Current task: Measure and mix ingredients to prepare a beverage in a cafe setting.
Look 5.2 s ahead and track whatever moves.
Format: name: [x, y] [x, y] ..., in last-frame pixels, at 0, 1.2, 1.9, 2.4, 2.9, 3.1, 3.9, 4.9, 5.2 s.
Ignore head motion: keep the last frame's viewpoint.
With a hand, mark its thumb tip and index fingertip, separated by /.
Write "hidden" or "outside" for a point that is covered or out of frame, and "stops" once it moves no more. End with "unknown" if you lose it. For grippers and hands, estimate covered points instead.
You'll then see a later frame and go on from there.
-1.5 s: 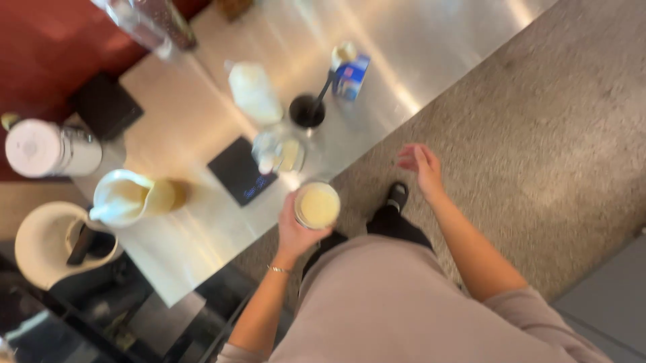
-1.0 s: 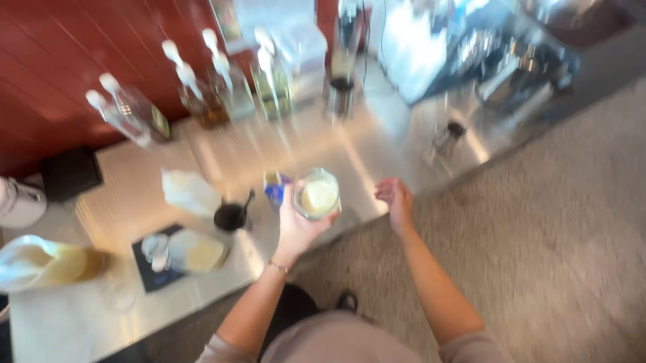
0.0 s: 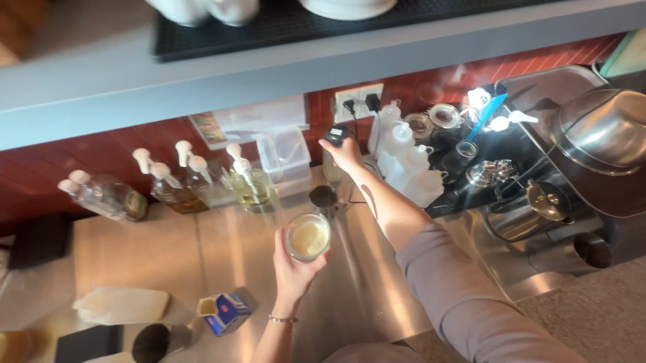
glass of pale yellow drink: [307, 237] [330, 227] [355, 289] [350, 296] [337, 289] [336, 288] [338, 290] stops
black handheld electric frother: [336, 139] [386, 145] [539, 304] [494, 290] [414, 295] [380, 294] [367, 293] [390, 299] [392, 297]
left hand: [330, 251]/[298, 226] [348, 243]/[319, 215] [368, 314]/[354, 276] [356, 316]/[344, 282] [349, 310]/[334, 271] [348, 304]/[330, 269] [347, 312]/[332, 273] [352, 309]/[331, 271] [352, 310]/[332, 271]
right hand: [320, 142]/[327, 146] [358, 135]/[372, 128] [479, 264]/[471, 262] [497, 267]/[476, 261] [364, 297]/[378, 279] [350, 299]/[359, 285] [355, 297]/[364, 281] [361, 297]/[369, 283] [364, 298]/[371, 284]

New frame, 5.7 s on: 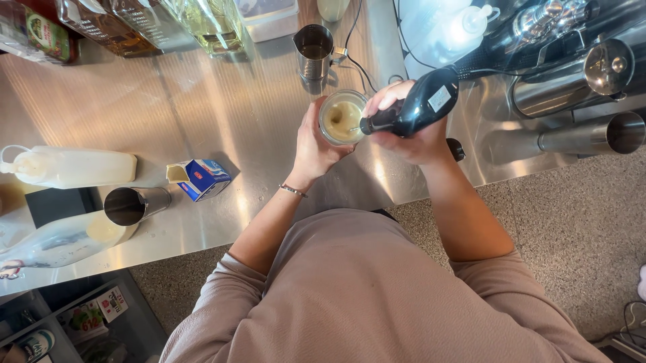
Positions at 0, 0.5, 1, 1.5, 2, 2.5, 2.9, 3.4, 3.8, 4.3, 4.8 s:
glass of pale yellow drink: [343, 118] [344, 65] outside outside outside [298, 28] [385, 64] [480, 174] [571, 226] [642, 243] [640, 238]
black handheld electric frother: [416, 107] [488, 5] outside outside outside outside outside hidden hidden hidden hidden
left hand: [356, 143]/[333, 99] [361, 94]/[331, 45] outside outside outside [319, 45]/[280, 6] [388, 94]/[381, 38] [474, 199]/[485, 153] [569, 246]/[587, 204] [580, 244]/[625, 202] [454, 195]/[456, 183]
right hand: [371, 136]/[385, 105] [477, 30]/outside outside outside outside outside [491, 56]/[466, 81] [506, 207]/[491, 206] [534, 241]/[577, 223] [611, 244]/outside [613, 252]/outside

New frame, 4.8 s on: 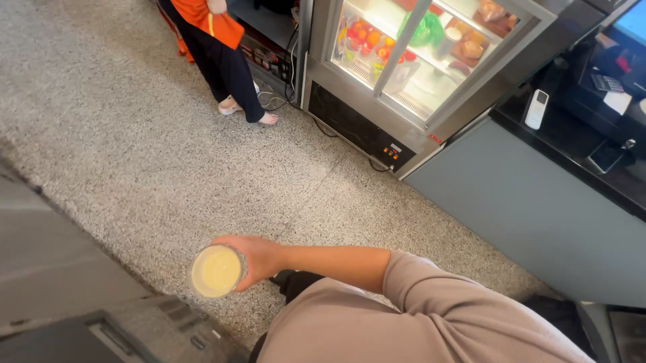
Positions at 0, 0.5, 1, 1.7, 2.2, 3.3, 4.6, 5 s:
glass of pale yellow drink: [218, 270] [210, 252] [148, 301] outside outside outside outside outside
gray ice machine lid: [126, 338] [111, 339] outside hidden hidden hidden hidden hidden
left hand: [204, 325]/[190, 318] [188, 351]/[188, 356] [185, 334]/[160, 331] outside outside outside outside outside
right hand: [236, 290]/[211, 246] [221, 277]/[204, 230] [163, 328]/[132, 279] outside outside outside outside outside

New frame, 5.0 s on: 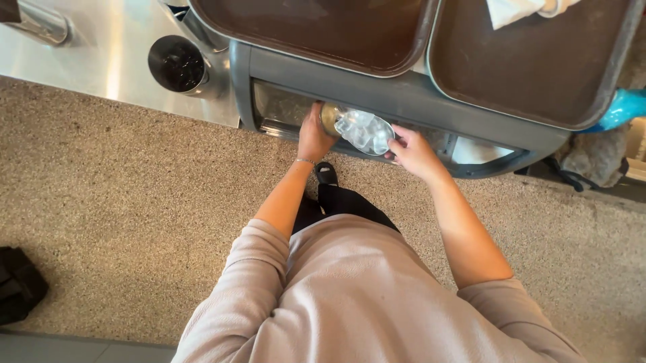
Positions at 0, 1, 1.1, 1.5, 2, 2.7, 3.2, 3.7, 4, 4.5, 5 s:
glass of pale yellow drink: [329, 120] [333, 117] [333, 118] [326, 116] [323, 127] [283, 115] [144, 30] outside outside outside outside
metal ice scoop: [365, 132] [380, 133] [379, 134] [378, 132] [376, 119] [362, 102] hidden hidden hidden hidden hidden
gray ice machine lid: hidden hidden hidden hidden hidden [437, 104] [439, 59] hidden hidden hidden hidden
left hand: [341, 134]/[325, 100] [344, 128]/[324, 99] [343, 129]/[324, 99] [340, 124]/[321, 100] [333, 140]/[308, 107] [308, 136]/[280, 107] [248, 90]/[212, 57] [222, 46]/[185, 6] [187, 13]/outside outside outside
right hand: [387, 144]/[387, 127] [402, 143]/[405, 124] [400, 145]/[403, 126] [398, 144]/[400, 126] [386, 128]/[392, 112] [399, 76]/[393, 80] [339, 70]/[339, 69] [205, 56]/[200, 4] [169, 8]/outside outside outside

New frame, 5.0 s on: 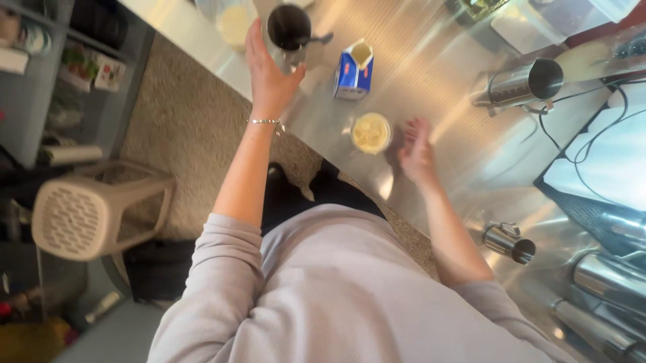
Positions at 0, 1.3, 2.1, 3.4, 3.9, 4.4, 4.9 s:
steel tumbler: [289, 32] [308, 95] [294, 124] [279, 119] [274, 152] [261, 135] [285, 108]
long metal spoon: [315, 39] [344, 124] [321, 158] [322, 160] [290, 140] [292, 179] [323, 162]
left hand: [301, 63]/[258, 18] [298, 127]/[324, 75] [273, 141]/[330, 108] [250, 139]/[315, 104] [233, 161]/[292, 150] [219, 160]/[299, 122] [274, 141]/[296, 74]
right hand: [404, 148]/[417, 117] [324, 116]/[323, 110] [325, 144]/[321, 146] [334, 176]/[297, 161] [264, 157]/[271, 149] [261, 173]/[275, 162] [292, 159]/[287, 140]

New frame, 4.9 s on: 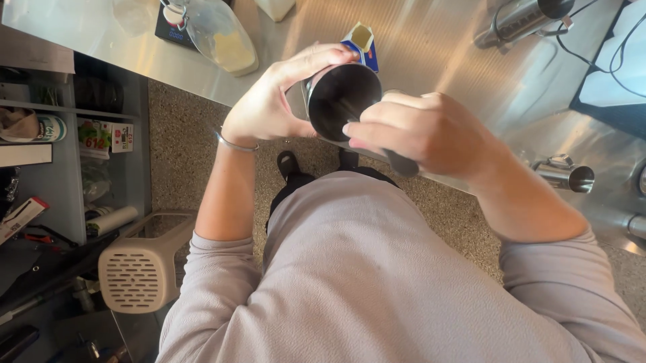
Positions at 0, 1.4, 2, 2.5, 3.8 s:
steel tumbler: [340, 101] [346, 97] [363, 88] [357, 87] [370, 84]
long metal spoon: [382, 149] [404, 86] [421, 92] [440, 108] [441, 115]
left hand: [332, 138]/[349, 60] [339, 129]/[352, 65] [363, 125]/[364, 52] [363, 117]/[360, 56] [370, 117]/[373, 54]
right hand: [361, 152]/[353, 133] [374, 81]/[356, 91] [460, 84]/[435, 91] [448, 112]/[438, 109] [442, 121]/[439, 124]

